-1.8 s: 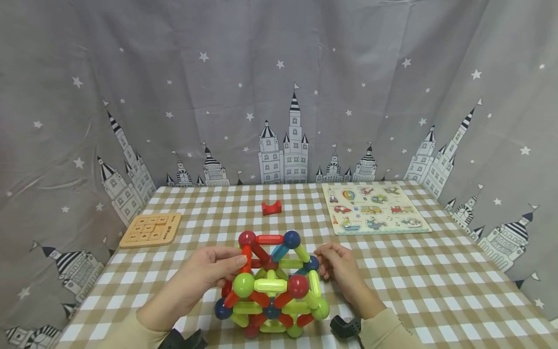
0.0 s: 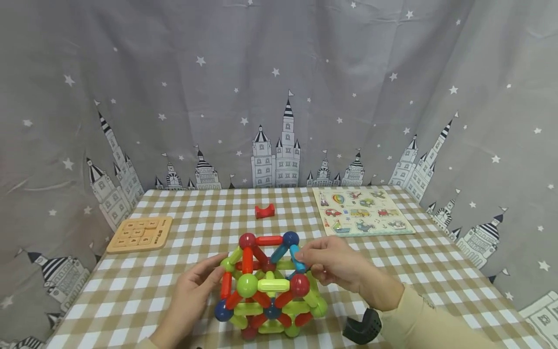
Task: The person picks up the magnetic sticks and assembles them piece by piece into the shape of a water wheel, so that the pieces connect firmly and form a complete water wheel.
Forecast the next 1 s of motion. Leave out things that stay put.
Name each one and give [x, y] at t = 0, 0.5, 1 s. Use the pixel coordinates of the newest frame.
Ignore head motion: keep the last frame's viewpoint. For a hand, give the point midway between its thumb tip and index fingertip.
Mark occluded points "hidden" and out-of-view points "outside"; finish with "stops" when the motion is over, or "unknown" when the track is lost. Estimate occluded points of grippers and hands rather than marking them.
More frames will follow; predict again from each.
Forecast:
left hand: [216, 259] [217, 259] [235, 311]
right hand: [287, 259] [284, 259] [299, 296]

